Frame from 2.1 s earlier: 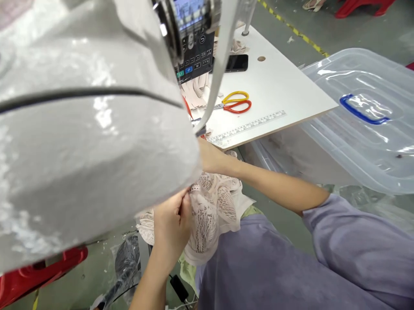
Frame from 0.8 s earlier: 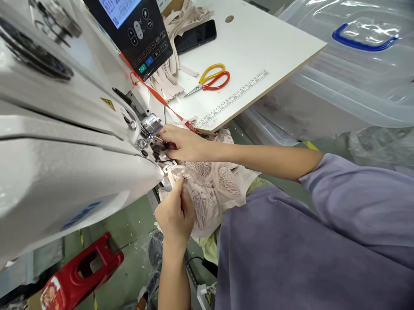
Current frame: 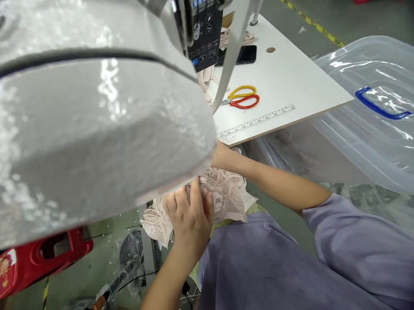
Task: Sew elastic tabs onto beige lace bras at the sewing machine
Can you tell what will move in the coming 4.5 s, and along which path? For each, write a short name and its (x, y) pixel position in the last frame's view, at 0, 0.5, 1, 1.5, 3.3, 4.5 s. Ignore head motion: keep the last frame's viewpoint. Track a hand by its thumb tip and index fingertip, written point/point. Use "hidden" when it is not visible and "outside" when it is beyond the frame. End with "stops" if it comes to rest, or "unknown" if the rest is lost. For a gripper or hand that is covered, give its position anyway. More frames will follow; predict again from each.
beige lace bra: (223, 195) (225, 192) (217, 189) (215, 195) (222, 193) (221, 214)
beige elastic strap: (188, 166) (188, 166) (188, 166) (186, 167) (268, 163) (211, 200)
left hand: (206, 194)/(196, 176) (206, 191)/(201, 174) (186, 191)/(178, 178) (174, 186)/(173, 204) (169, 205)/(162, 201) (200, 218)/(206, 214)
right hand: (186, 150)/(183, 150) (185, 150)/(183, 148) (185, 150)/(181, 147) (183, 149)/(182, 148) (363, 95)/(384, 94) (209, 203)/(208, 206)

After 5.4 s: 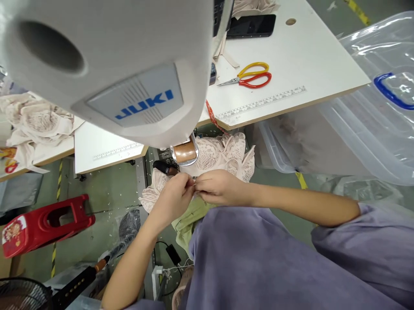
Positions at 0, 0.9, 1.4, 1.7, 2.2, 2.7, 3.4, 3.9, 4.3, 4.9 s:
beige lace bra: (217, 162) (216, 160) (215, 170) (214, 164) (215, 161) (211, 171) (205, 171) (207, 164) (210, 163) (218, 161)
beige elastic strap: (195, 181) (199, 174) (209, 173) (209, 174) (210, 173) (193, 150) (200, 145) (190, 151) hidden hidden
left hand: (192, 187)/(193, 191) (191, 181)/(194, 180) (195, 184)/(198, 182) (197, 182)/(201, 181) (197, 177)/(197, 184) (180, 166)/(182, 160) (173, 167)/(182, 155) (173, 168)/(184, 155) (179, 161)/(184, 150) (176, 164)/(181, 153)
right hand: (200, 192)/(202, 199) (202, 173)/(198, 177) (203, 179)/(206, 185) (206, 182)/(206, 187) (204, 179)/(201, 180) (191, 152)/(203, 156) (192, 156)/(183, 150) (196, 159)/(198, 138) (194, 143)/(183, 142) (192, 137)/(177, 133)

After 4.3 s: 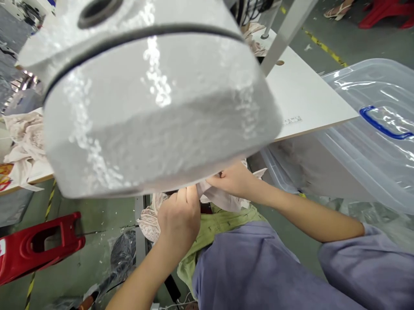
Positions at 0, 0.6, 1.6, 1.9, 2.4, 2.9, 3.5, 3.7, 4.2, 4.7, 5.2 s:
beige lace bra: (221, 196) (229, 194) (229, 192) (222, 192) (219, 233) (193, 229) (210, 218) (210, 219) (224, 211) (219, 225) (206, 225)
red and yellow scissors: (258, 111) (258, 111) (258, 111) (258, 111) (258, 111) (258, 111) (258, 111) (258, 111) (258, 111) (263, 161) (214, 226)
beige elastic strap: hidden hidden hidden hidden (181, 213) (169, 207) (182, 203) (181, 204) (191, 197) (190, 214) (187, 213)
left hand: (189, 192)/(194, 180) (185, 194)/(189, 181) (187, 193)/(190, 178) (183, 193)/(182, 188) (177, 225)/(185, 225) (162, 223)/(166, 221) (177, 209)/(183, 211) (181, 213)/(186, 211) (187, 202)/(189, 214) (184, 205)/(190, 207) (187, 213)/(194, 219)
right hand: (204, 174)/(192, 171) (201, 167)/(186, 162) (205, 166)/(189, 156) (206, 169)/(195, 157) (192, 238)/(194, 238) (170, 206)/(173, 206) (190, 216)/(186, 207) (186, 212)/(181, 203) (229, 144)/(219, 140) (263, 159)/(258, 149) (217, 220)/(209, 207)

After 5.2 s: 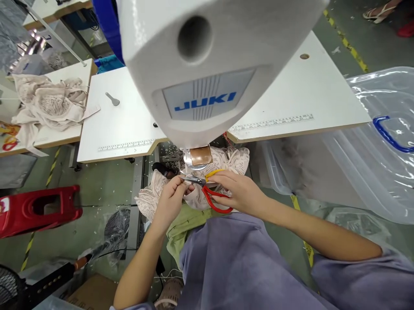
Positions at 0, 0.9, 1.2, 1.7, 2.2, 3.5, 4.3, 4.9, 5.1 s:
beige lace bra: (204, 195) (202, 192) (204, 191) (210, 187) (219, 189) (224, 162) (227, 159) (225, 161) (229, 160)
red and yellow scissors: (213, 189) (211, 192) (219, 194) (222, 190) (264, 104) (270, 104) stops
left hand: (187, 183)/(193, 188) (184, 175)/(186, 186) (191, 176)/(194, 185) (187, 171)/(189, 180) (180, 173)/(184, 168) (197, 158)/(199, 152) (194, 158)/(193, 153) (194, 160)/(195, 155) (199, 158)/(199, 155)
right hand: (214, 194)/(208, 182) (212, 197)/(205, 185) (219, 198)/(212, 188) (220, 193)/(214, 182) (266, 108)/(269, 104) (203, 130)/(205, 127) (202, 128)/(202, 126) (206, 128)/(204, 130) (209, 128)/(208, 129)

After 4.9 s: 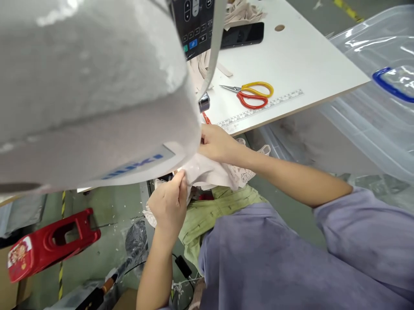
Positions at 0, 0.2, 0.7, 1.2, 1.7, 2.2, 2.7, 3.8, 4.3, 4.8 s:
beige lace bra: (213, 174) (217, 171) (215, 171) (219, 188) (220, 205) (217, 195) (248, 195) (224, 226) (216, 216) (217, 210)
beige elastic strap: hidden hidden hidden (216, 156) (228, 211) (178, 202) hidden hidden hidden hidden
beige elastic strap: hidden hidden hidden hidden hidden hidden hidden hidden (227, 172) (210, 182)
left hand: (181, 179)/(182, 172) (185, 177)/(186, 171) (183, 180)/(185, 173) (191, 196)/(184, 183) (195, 205)/(200, 203) (193, 211)/(203, 218) (189, 193)/(178, 184) (206, 197)/(200, 211) (199, 200)/(200, 214) (213, 205)/(212, 203)
right hand: (186, 144)/(185, 144) (189, 142)/(188, 142) (192, 141)/(193, 142) (208, 176)/(208, 176) (226, 226)/(221, 235) (255, 183)/(243, 170) (276, 188)/(276, 188) unknown

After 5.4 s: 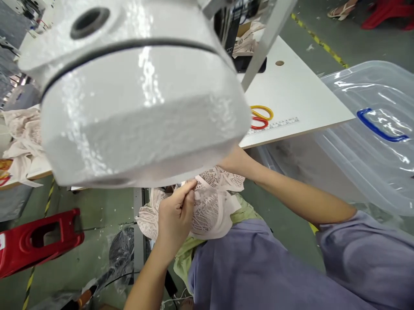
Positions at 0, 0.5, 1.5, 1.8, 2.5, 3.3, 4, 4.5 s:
beige lace bra: (208, 209) (208, 209) (210, 208) (212, 198) (215, 196) (219, 191) stops
left hand: (191, 192)/(196, 179) (194, 195)/(200, 183) (192, 184)/(198, 176) (189, 188)/(194, 178) (192, 192)/(195, 181) (212, 194)/(200, 175) (207, 191)/(201, 171) (200, 192)/(191, 174)
right hand: (196, 155)/(201, 157) (187, 154)/(190, 156) (190, 154)/(197, 154) (190, 154)/(192, 153) (190, 154)/(191, 152) (193, 155)/(196, 156) (194, 151)/(193, 151) (195, 149)/(195, 147)

